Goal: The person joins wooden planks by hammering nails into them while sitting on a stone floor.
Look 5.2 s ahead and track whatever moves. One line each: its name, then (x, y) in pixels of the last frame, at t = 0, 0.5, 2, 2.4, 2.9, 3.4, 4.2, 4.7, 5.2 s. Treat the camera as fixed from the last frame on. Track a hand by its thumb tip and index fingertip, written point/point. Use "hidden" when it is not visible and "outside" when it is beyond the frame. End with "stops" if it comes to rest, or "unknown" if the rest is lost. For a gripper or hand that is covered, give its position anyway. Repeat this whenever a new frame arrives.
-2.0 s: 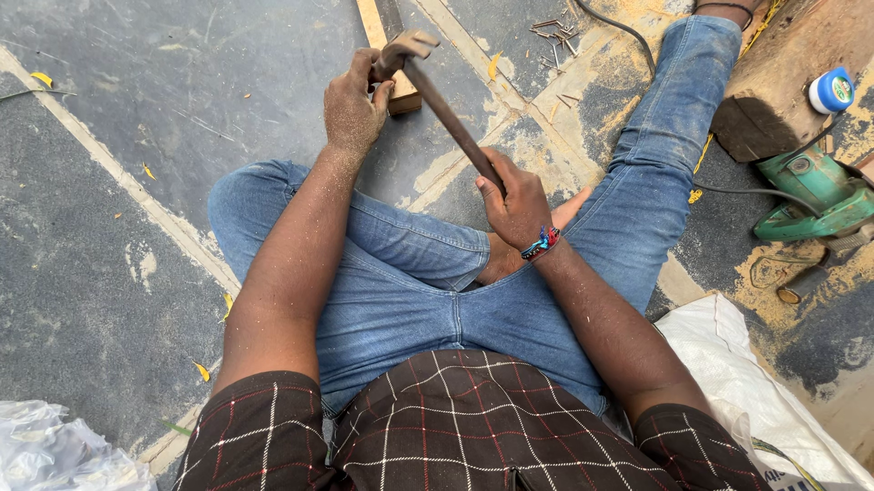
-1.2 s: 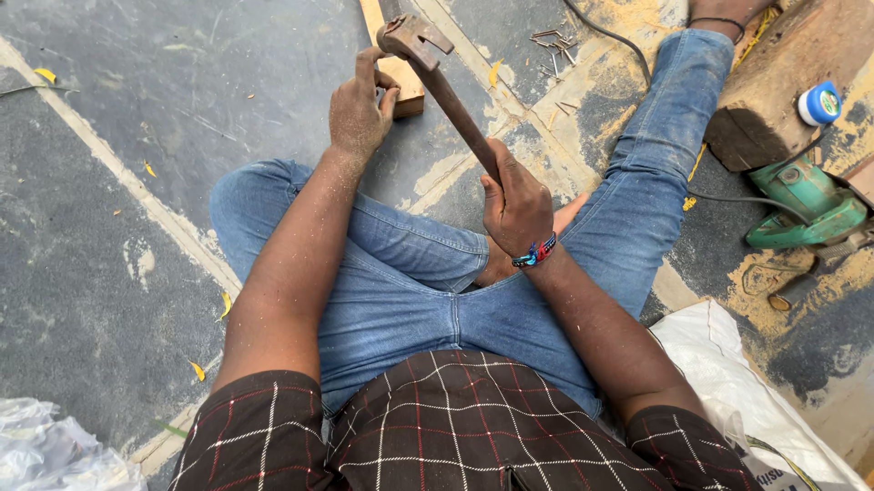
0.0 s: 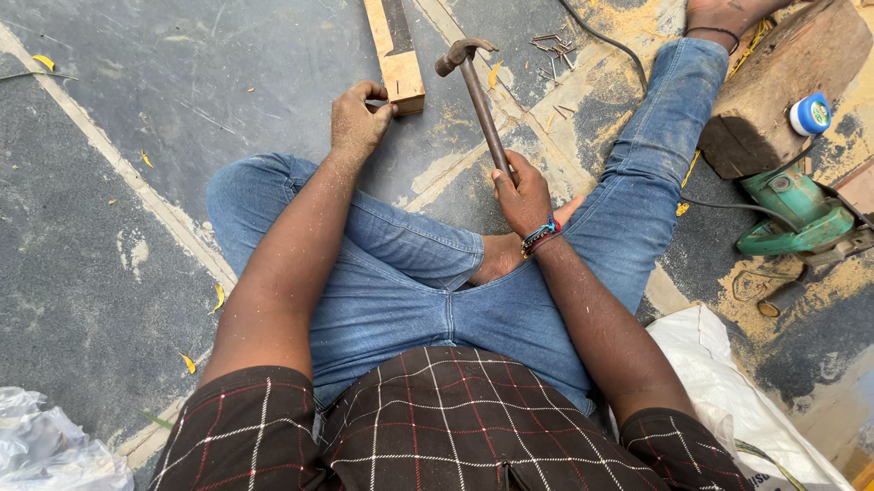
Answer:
claw hammer: (478, 101) (476, 109) (480, 155) (480, 155) (480, 155) (480, 155) (480, 155) (464, 137) (461, 92)
left hand: (394, 110)/(386, 99) (391, 113)/(385, 105) (373, 22)/(391, 38) (371, 33)/(382, 52) (370, 36)/(380, 56) (377, 20)/(400, 44) (376, 22)/(393, 43) (376, 14)/(393, 29) (368, 6)/(384, 23)
right hand: (498, 174)/(497, 154) (496, 178)/(497, 159) (369, 102)/(412, 87) (371, 103)/(412, 86) (374, 105)/(415, 85) (370, 95)/(411, 85) (371, 96)/(413, 83) (471, 201)/(486, 178) (465, 176)/(481, 133)

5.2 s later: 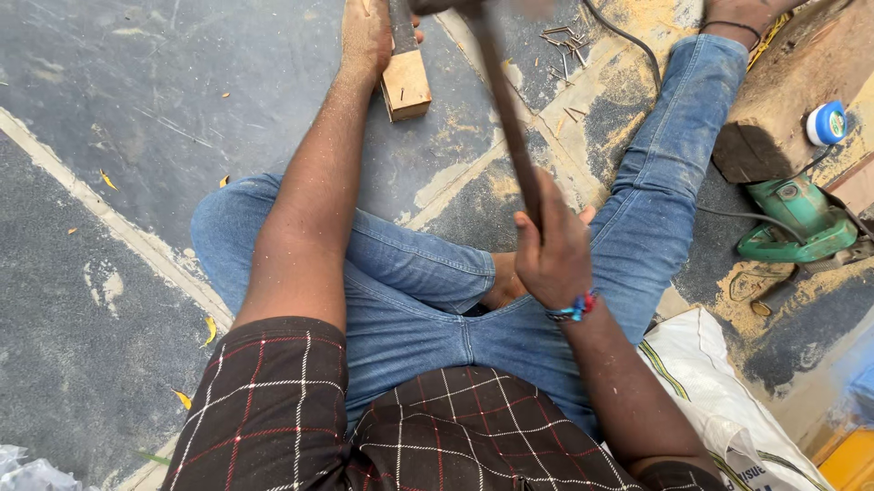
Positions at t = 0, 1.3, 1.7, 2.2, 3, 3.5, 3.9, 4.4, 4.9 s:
claw hammer: (508, 109) (472, 119) (450, 128) (465, 144) (563, 106) (525, 122) (494, 107) (520, 129) (517, 99)
joined wooden planks: (402, 55) (398, 38) (398, 33) (394, 18) (397, 2) outside outside (397, 3) outside
right hand: (518, 211)/(540, 166) (504, 210)/(513, 167) (497, 205)/(506, 164) (493, 204)/(500, 167) (530, 200)/(560, 167) (514, 210)/(540, 178) (506, 203)/(527, 165) (506, 216)/(532, 180) (507, 190)/(520, 155)

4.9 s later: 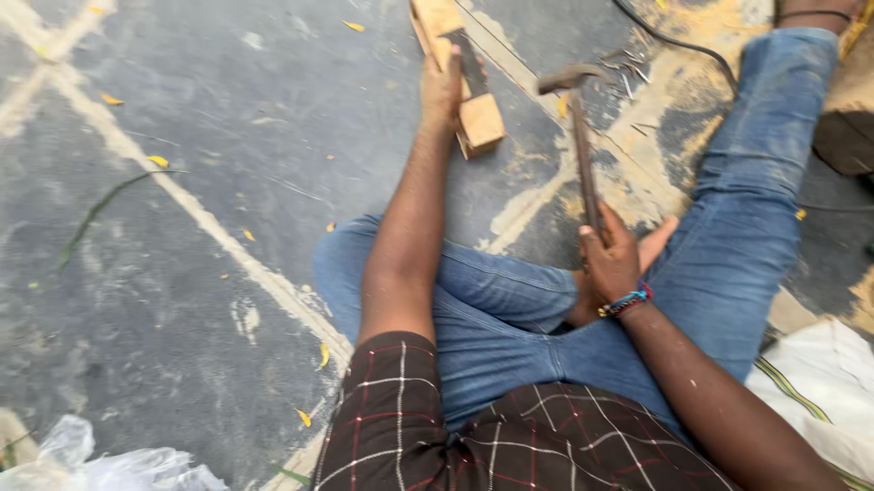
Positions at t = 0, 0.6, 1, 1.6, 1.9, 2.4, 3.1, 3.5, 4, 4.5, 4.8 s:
claw hammer: (582, 150) (549, 179) (554, 185) (545, 172) (545, 173) (556, 185) (552, 146) stops
joined wooden planks: (462, 75) (456, 111) (439, 120) (438, 108) (437, 104) (443, 102) (468, 97) (468, 88) stops
left hand: (454, 46)/(455, 47) (456, 112)/(452, 100) (480, 109)/(456, 116) (482, 149)/(455, 123) (489, 145)/(472, 149) (478, 142)/(471, 141) (481, 152)/(480, 150) (487, 162)/(475, 166) stops
right hand: (582, 230)/(592, 198) (555, 232)/(558, 211) (554, 226)/(556, 209) (554, 216)/(553, 204) (550, 216)/(554, 198) (552, 222)/(566, 200) (507, 154)/(512, 144) (506, 148)/(516, 153) (504, 146)/(517, 150) (502, 146)/(508, 145) (503, 148)/(507, 151)

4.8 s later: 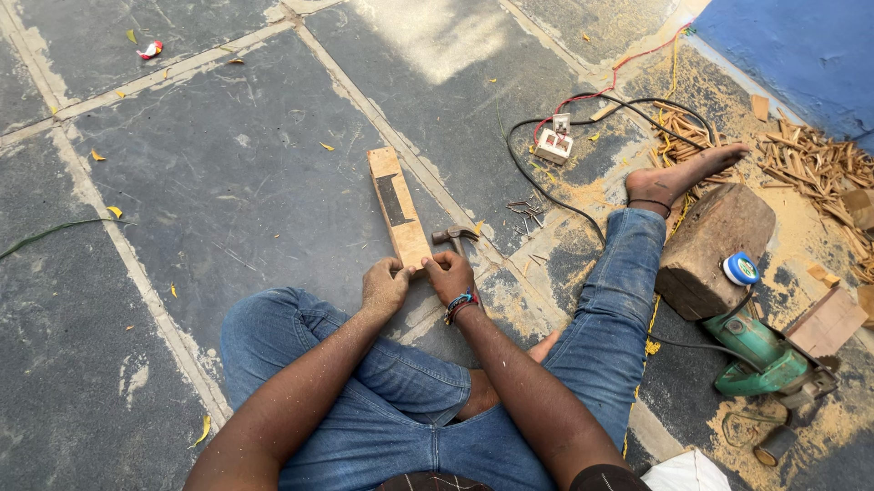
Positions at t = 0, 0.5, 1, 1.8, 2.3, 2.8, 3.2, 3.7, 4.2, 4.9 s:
joined wooden planks: (399, 209) (411, 206) (409, 203) (406, 199) (406, 198) (401, 204) (397, 198) (413, 192) stops
left hand: (412, 268)/(403, 269) (410, 267)/(402, 265) (410, 263)/(404, 263) (408, 262)/(400, 259) (408, 257)/(401, 253) (407, 258)/(399, 253) (404, 254)/(399, 246) (417, 250)/(411, 242) stops
right hand: (425, 260)/(430, 264) (430, 259)/(430, 262) (432, 255)/(427, 257) (429, 251)/(426, 253) (429, 247)/(426, 250) (445, 367)/(484, 276) (417, 253)/(421, 236) (435, 248)/(430, 241) (438, 241)/(434, 241) (441, 239)/(438, 240)

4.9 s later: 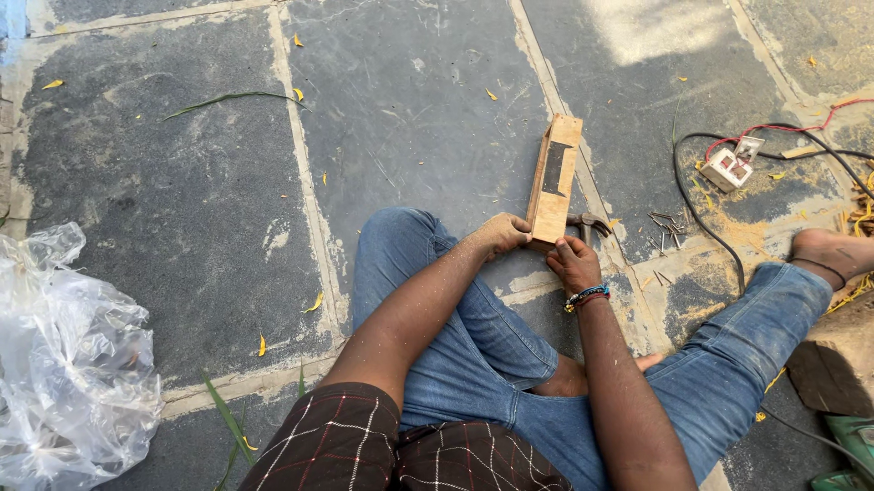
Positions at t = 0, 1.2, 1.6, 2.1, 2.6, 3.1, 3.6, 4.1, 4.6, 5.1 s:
joined wooden planks: (554, 180) (544, 199) (542, 197) (541, 197) (539, 209) (551, 186) (554, 176) stops
left hand: (528, 237)/(531, 230) (529, 251)/(518, 245) (524, 250)/(514, 242) (523, 249)/(516, 247) (528, 250)/(521, 258) (534, 244)/(523, 250) (538, 229)/(527, 234) stops
right hand: (560, 238)/(555, 238) (549, 251)/(546, 253) (548, 247)/(545, 250) (546, 251)/(543, 254) (548, 259)/(547, 261) (554, 253)/(553, 254) (558, 234)/(554, 236) (554, 232)/(549, 232) (553, 232)/(546, 236) (552, 227)/(550, 230)

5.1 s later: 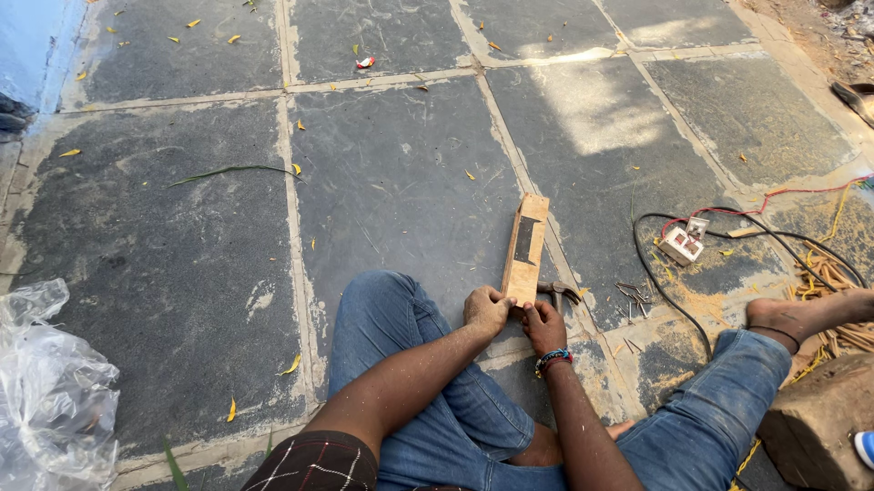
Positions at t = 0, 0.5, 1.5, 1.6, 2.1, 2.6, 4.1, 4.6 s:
joined wooden planks: (526, 250) (528, 250) (524, 249) (524, 250) (522, 250) (545, 249) (531, 244) (530, 245)
right hand: (526, 301)/(525, 305) (533, 281)/(546, 259) (526, 303)/(520, 301) (526, 303)/(521, 302) (526, 303)/(523, 304) (536, 299)/(538, 299) (528, 293)/(526, 292) (534, 296)/(535, 294)

